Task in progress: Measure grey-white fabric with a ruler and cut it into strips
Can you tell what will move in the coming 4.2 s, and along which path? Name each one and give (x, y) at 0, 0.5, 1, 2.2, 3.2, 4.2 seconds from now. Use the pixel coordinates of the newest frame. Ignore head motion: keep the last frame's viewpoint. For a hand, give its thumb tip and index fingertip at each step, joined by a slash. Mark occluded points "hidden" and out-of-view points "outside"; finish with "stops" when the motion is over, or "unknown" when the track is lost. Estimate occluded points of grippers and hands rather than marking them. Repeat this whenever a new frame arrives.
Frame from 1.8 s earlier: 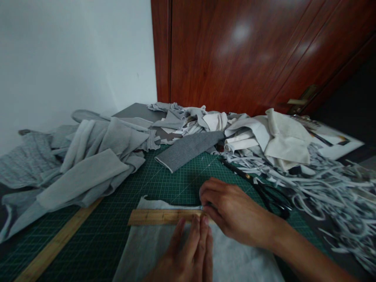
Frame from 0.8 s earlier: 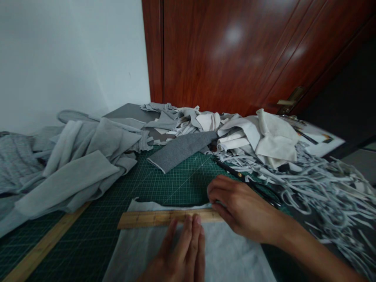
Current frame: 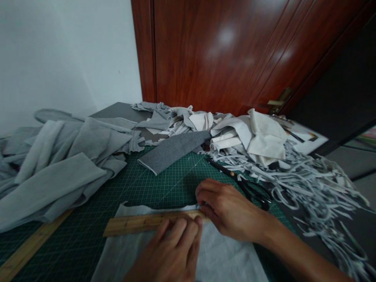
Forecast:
short wooden ruler: (175, 220) (175, 219) (175, 219) (177, 218) (178, 218) (189, 211)
small blue tailor's chalk: (197, 207) (198, 206) (210, 204) (236, 200) (248, 210) outside
left hand: (194, 249)/(203, 221) (191, 244)/(200, 221) (192, 257)/(201, 224) (181, 256)/(201, 224) (185, 267)/(201, 223) (179, 219)/(178, 220)
right hand: (201, 204)/(202, 215) (200, 203)/(202, 214) (214, 201)/(213, 212) (239, 195)/(236, 204) (253, 208)/(247, 211) outside

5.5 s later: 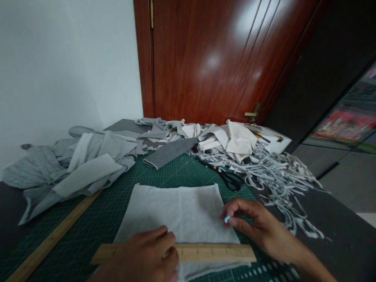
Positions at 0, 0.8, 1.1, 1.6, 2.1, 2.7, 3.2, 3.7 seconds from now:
short wooden ruler: hidden (177, 264) (177, 265) (175, 263) (174, 264) (178, 267) (174, 272) (173, 271)
small blue tailor's chalk: (227, 219) (213, 218) (214, 219) (213, 215) (213, 216) (211, 216) (176, 248) (180, 246)
right hand: (227, 218)/(228, 224) (212, 217)/(216, 222) (211, 217)/(215, 221) (212, 216)/(215, 219) (212, 215)/(216, 219) (209, 216)/(215, 225) (172, 248)/(179, 257) (178, 250)/(183, 256)

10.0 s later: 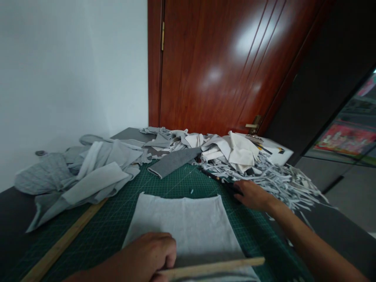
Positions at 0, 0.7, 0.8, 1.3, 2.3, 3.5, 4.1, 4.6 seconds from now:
short wooden ruler: (185, 272) (135, 199) (132, 205) (139, 203) stops
grey-white fabric piece: (183, 232) (183, 232) (183, 232) (187, 246) (184, 157) (174, 152) (184, 152) (182, 157)
black tailor's scissors: (231, 186) (232, 185) (231, 185) (239, 178) (206, 197) (188, 190) (190, 192) (191, 192)
left hand: (155, 273)/(160, 271) (130, 196)/(128, 186) (133, 216)/(126, 213) (138, 251)/(136, 239) (189, 149)/(186, 140) (178, 146)/(178, 138) (179, 157)/(185, 144) (182, 162)/(186, 152)
right hand: (233, 194)/(233, 191) (241, 196)/(224, 181) (240, 195)/(225, 183) (235, 189)/(237, 186) (208, 235)/(203, 217) (184, 218)/(180, 199) (189, 221)/(183, 199) (182, 220)/(184, 203)

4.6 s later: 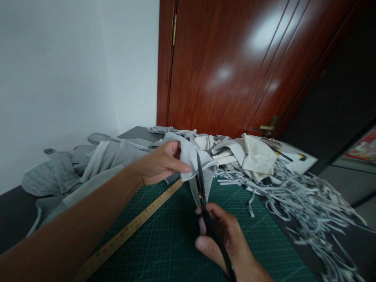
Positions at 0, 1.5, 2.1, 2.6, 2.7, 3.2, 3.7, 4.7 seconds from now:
grey-white fabric piece: (196, 164) (196, 162) (183, 157) (187, 158) (187, 158) (187, 159) (187, 160) (193, 165)
left hand: (196, 172)/(200, 159) (194, 144)/(189, 152) (179, 137)/(179, 135) (179, 140)/(183, 135) (179, 142)/(184, 137) (180, 144)/(184, 139) (177, 146)/(180, 139) (185, 149)/(190, 145)
right hand: (195, 245)/(195, 218) (189, 238)/(194, 225) (189, 242)/(193, 233) (189, 244)/(193, 232) (190, 247)/(193, 232) (189, 247)/(194, 233) (187, 248)/(192, 233) (195, 253)/(194, 230)

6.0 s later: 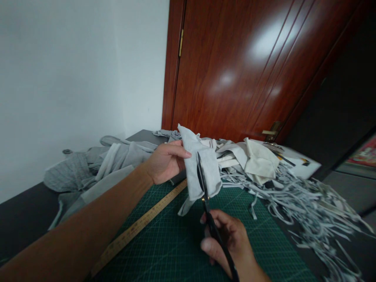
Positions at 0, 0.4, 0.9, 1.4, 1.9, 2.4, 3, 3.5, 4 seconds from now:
grey-white fabric piece: (201, 168) (204, 172) (204, 172) (206, 173) (208, 175) (210, 180) (206, 173) stops
right hand: (200, 244)/(199, 228) (203, 242)/(201, 227) (196, 237)/(199, 228) (194, 240)/(198, 227) (200, 241)/(199, 226) (197, 236)/(200, 225) (196, 237)/(201, 226) (199, 247)/(200, 225) (196, 248)/(200, 230)

